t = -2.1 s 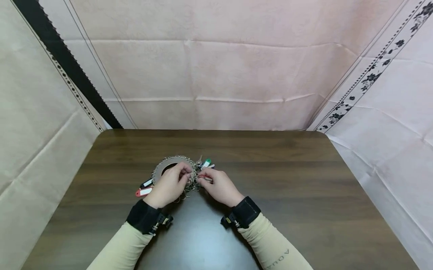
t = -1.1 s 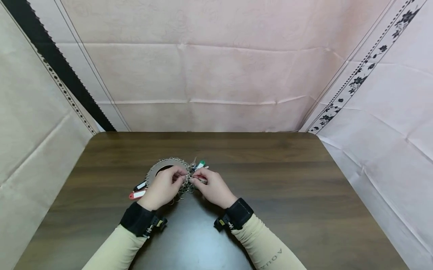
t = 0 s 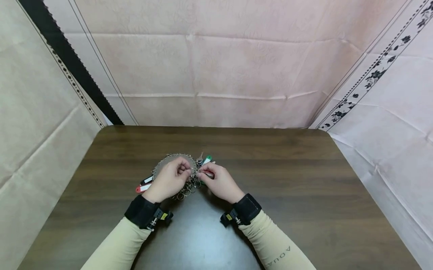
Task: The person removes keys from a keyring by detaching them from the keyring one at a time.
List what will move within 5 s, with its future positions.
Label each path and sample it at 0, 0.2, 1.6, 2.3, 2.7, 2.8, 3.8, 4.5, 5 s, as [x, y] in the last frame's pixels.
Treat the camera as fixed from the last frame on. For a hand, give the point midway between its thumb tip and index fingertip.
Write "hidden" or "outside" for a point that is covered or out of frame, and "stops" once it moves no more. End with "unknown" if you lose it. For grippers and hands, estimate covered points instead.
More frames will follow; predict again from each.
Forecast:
key with red tag: [206, 174] [207, 173] [207, 172] hidden hidden hidden [206, 184] [203, 183] [201, 183]

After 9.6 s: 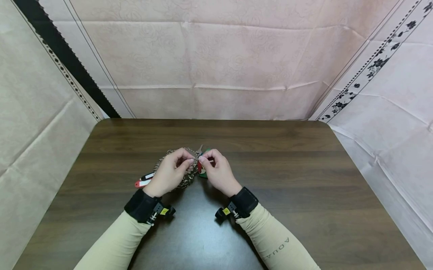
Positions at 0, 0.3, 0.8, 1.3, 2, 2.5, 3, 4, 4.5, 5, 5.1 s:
key with red tag: [200, 168] [200, 167] [199, 168] [199, 167] [199, 168] [200, 166] [200, 166] [201, 175] [206, 167] stops

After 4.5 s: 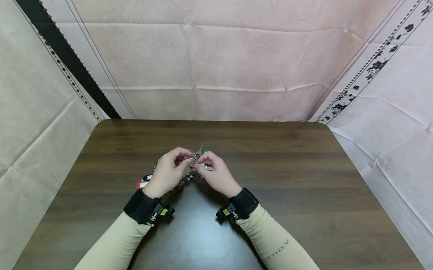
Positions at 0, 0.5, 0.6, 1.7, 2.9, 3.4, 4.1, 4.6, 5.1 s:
left hand: [190, 158] [193, 162] [194, 164] [188, 160] [190, 169] [188, 168] [188, 163] [189, 168] [188, 167]

